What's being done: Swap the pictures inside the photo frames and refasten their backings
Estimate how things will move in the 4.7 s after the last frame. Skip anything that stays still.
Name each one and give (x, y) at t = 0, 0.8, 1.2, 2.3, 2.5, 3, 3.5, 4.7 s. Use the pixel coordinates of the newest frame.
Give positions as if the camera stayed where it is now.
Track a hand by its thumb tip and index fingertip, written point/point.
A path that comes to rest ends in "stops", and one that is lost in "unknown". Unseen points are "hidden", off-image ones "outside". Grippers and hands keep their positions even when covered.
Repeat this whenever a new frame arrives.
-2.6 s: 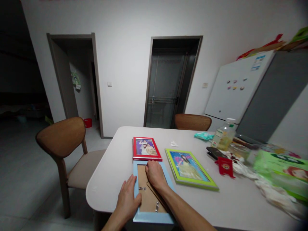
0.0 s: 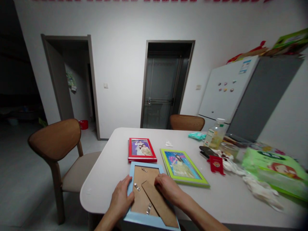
right hand: (160, 185)/(156, 188) (160, 179)/(156, 181) (145, 197)/(143, 196) (141, 184)/(139, 186) (143, 185)/(141, 185) (147, 190)/(142, 182) (147, 190)/(143, 185) (152, 188)/(152, 187)

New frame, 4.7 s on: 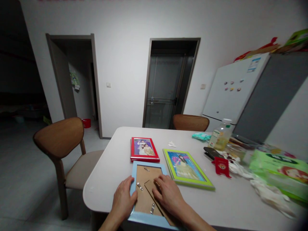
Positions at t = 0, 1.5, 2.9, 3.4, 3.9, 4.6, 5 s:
light blue photo frame: (151, 192) (157, 203) (154, 189) (157, 192) (155, 194) (156, 193) (153, 194)
brown backing board with stand: (150, 191) (144, 179) (110, 183) stops
pink portrait photo with beige paper insert: hidden hidden (140, 163) (137, 191) (138, 194) (136, 190) (126, 166)
left hand: (133, 191)/(133, 178) (131, 175)/(132, 177) (140, 186)/(144, 171) (119, 196)/(119, 187) (124, 209)/(126, 190) (123, 210)/(134, 193) (115, 172)/(117, 170)
right hand: (154, 187)/(155, 187) (148, 180)/(146, 172) (165, 179)/(164, 163) (168, 183)/(166, 172) (167, 185)/(165, 175) (158, 186)/(154, 179) (154, 184)/(149, 181)

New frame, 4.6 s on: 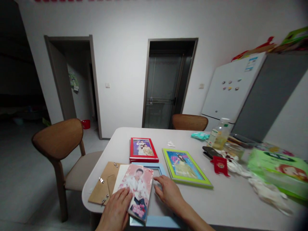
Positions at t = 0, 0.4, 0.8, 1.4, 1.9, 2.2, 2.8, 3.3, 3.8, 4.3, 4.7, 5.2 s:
light blue photo frame: (154, 193) (150, 194) (150, 194) (150, 194) (150, 194) (150, 194) (150, 194) (150, 194) (148, 190) (148, 191) (148, 190) (149, 196)
pink portrait photo with beige paper insert: (135, 191) (124, 167) (146, 160) (152, 179) (150, 182) (149, 183) (147, 183) (147, 183) (147, 183) (149, 188) (148, 187) (150, 194)
left hand: (122, 210)/(134, 194) (113, 173)/(115, 171) (137, 176)/(140, 176) (143, 210)/(144, 191) (145, 211)/(143, 192) (146, 209)/(145, 197) (144, 208)/(144, 200) (143, 208)/(144, 201) (146, 216)/(145, 198) outside/(143, 213) outside/(143, 214) outside/(145, 220)
right hand: (157, 186)/(153, 179) (152, 184)/(148, 181) (152, 169)/(145, 169) (162, 179)/(156, 166) (159, 180)/(155, 167) (157, 182)/(157, 173) (156, 185)/(156, 171) (155, 185)/(153, 174) (142, 181)/(140, 170) (141, 176)/(140, 165) (140, 176)/(139, 168) (139, 175)/(139, 165)

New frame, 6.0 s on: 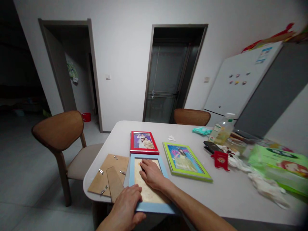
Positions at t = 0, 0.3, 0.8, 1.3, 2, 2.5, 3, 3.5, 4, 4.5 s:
brown backing board with stand: (109, 175) (109, 175) (110, 176) (109, 176) (150, 179) stops
left hand: (143, 219)/(144, 203) (145, 215)/(143, 201) (111, 198)/(111, 180) (104, 193)/(105, 177) (148, 201)/(146, 187) (151, 218)/(148, 195) (150, 218)/(147, 195) (150, 218)/(147, 196) (150, 217)/(148, 195) (149, 219)/(147, 194)
right hand: (141, 170)/(141, 167) (142, 177)/(140, 171) (138, 181)/(136, 173) (112, 191)/(113, 172) (163, 194)/(154, 184) (157, 180)/(155, 181) (158, 169)/(155, 172) (160, 171)/(160, 176) (148, 168)/(146, 168) (145, 177)/(144, 179)

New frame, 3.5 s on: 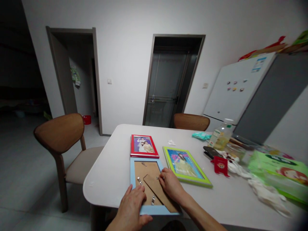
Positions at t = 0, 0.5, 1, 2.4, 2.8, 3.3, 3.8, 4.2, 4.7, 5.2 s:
left hand: (150, 224)/(147, 201) (150, 223)/(147, 200) (149, 226)/(147, 200) (148, 225)/(147, 194) (148, 226)/(147, 199) (148, 225)/(147, 202) (147, 226)/(146, 198) (148, 227)/(146, 205) (149, 222)/(147, 199) (149, 222)/(145, 208)
right hand: (160, 176)/(160, 182) (148, 173)/(146, 173) (145, 182)/(143, 183) (147, 195)/(143, 181) (148, 188)/(143, 181) (148, 174)/(147, 172) (143, 169)/(142, 168) (142, 164)/(141, 165) (144, 161)/(145, 158) (140, 178)/(139, 182)

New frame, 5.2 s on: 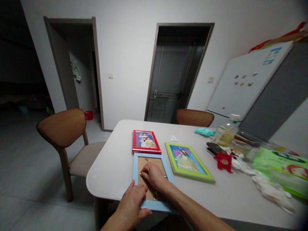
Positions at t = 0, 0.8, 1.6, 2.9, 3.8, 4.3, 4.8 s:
light blue photo frame: (153, 181) (153, 180) (153, 181) (190, 157) stops
red photo frame: (146, 141) (146, 141) (146, 141) (146, 141) (146, 144) (141, 149) (151, 181)
left hand: (151, 215)/(147, 201) (150, 215)/(149, 198) (154, 218)/(155, 197) (179, 165)/(178, 157) unknown

